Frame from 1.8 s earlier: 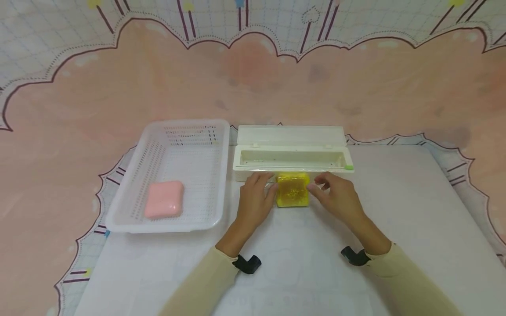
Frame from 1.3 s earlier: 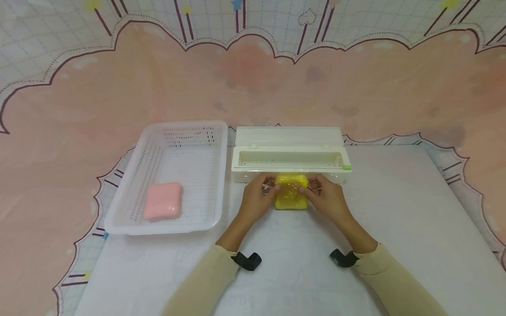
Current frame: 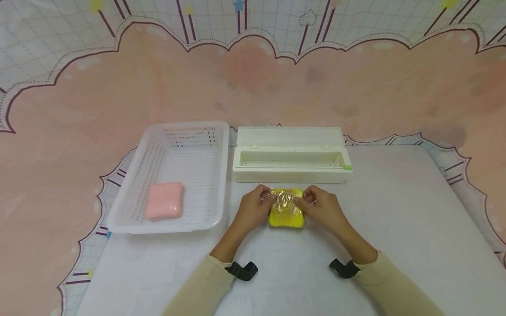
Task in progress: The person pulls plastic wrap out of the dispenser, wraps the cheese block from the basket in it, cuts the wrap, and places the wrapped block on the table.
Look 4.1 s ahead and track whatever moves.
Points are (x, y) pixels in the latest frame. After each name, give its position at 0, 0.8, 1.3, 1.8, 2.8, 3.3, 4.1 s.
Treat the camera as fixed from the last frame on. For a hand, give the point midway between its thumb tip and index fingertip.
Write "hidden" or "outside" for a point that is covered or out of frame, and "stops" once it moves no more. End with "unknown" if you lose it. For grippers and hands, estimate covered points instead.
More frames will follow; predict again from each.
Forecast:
yellow cheese block in plastic wrap: (286, 208) (300, 224) (299, 224) (293, 215) (294, 212) (297, 218) (296, 213)
left hand: (269, 194) (271, 208) (280, 215) (274, 210) (282, 236) (287, 219) (286, 219)
right hand: (293, 201) (316, 213) (305, 222) (299, 215) (300, 234) (296, 218) (296, 225)

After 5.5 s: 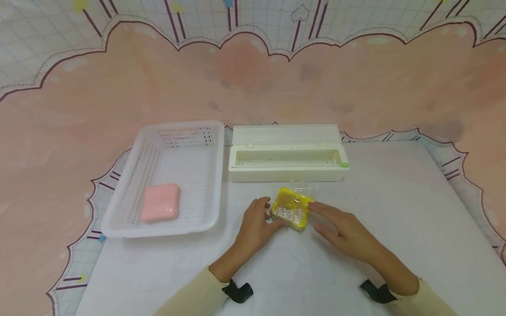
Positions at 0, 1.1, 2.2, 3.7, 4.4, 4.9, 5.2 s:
left hand: (275, 211) (273, 203) (276, 204) (286, 222) (279, 222) (275, 217) (272, 224)
right hand: (305, 217) (307, 221) (308, 223) (292, 231) (286, 225) (291, 233) (291, 232)

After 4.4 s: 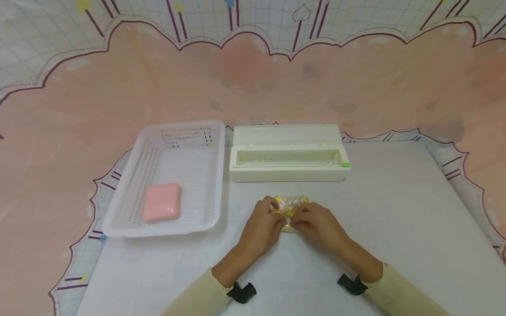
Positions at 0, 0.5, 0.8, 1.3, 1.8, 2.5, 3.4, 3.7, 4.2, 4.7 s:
yellow cheese block in plastic wrap: (291, 213) (291, 213) (290, 214) (291, 214) (291, 214) (293, 225) (326, 209) (354, 197) (365, 198) (365, 199)
left hand: (280, 221) (276, 217) (273, 223) (275, 219) (275, 218) (281, 223) (305, 201) (334, 195) (347, 199) (346, 198)
right hand: (287, 225) (292, 232) (292, 232) (294, 232) (294, 226) (294, 215) (329, 195) (359, 188) (372, 190) (370, 190)

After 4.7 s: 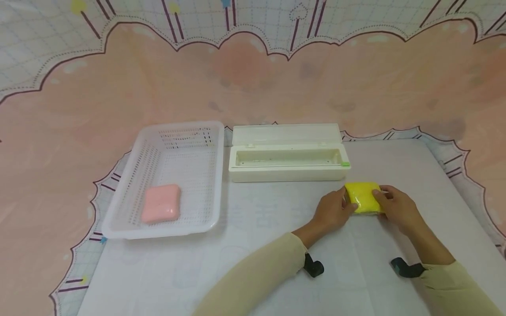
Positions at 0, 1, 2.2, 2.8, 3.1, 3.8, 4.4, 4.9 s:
clear plastic wrap sheet: hidden hidden (286, 165) (285, 162) (287, 158) (294, 148) (298, 172) (293, 233)
left hand: (346, 197) (280, 162) (252, 166) (250, 159) (250, 155) (246, 139) (233, 178) (246, 281)
right hand: (371, 189) (329, 155) (308, 165) (310, 156) (313, 152) (330, 133) (382, 174) (337, 273)

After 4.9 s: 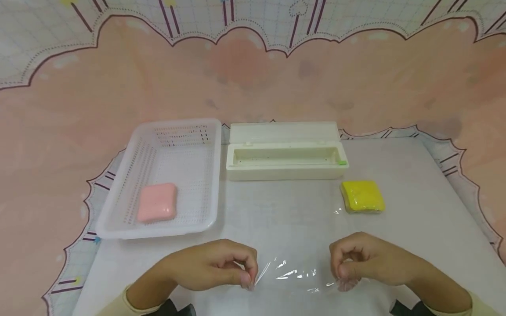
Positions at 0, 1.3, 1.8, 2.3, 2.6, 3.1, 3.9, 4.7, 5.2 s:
left hand: (243, 282) (242, 275) (241, 258) (260, 246) (254, 247) (250, 247) (164, 174) (158, 189) (154, 190)
right hand: (334, 272) (320, 263) (326, 236) (309, 244) stops

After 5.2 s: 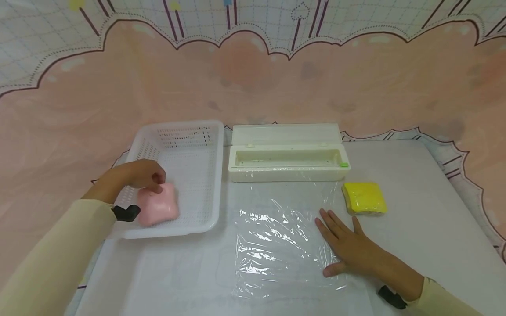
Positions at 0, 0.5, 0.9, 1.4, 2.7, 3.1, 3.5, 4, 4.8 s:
pink cheese block: (158, 204) (158, 189) (170, 182) (251, 209) (291, 238) stops
left hand: (157, 190) (148, 178) (151, 176) (227, 205) (271, 233) (272, 234) (276, 239) (274, 241) (245, 283)

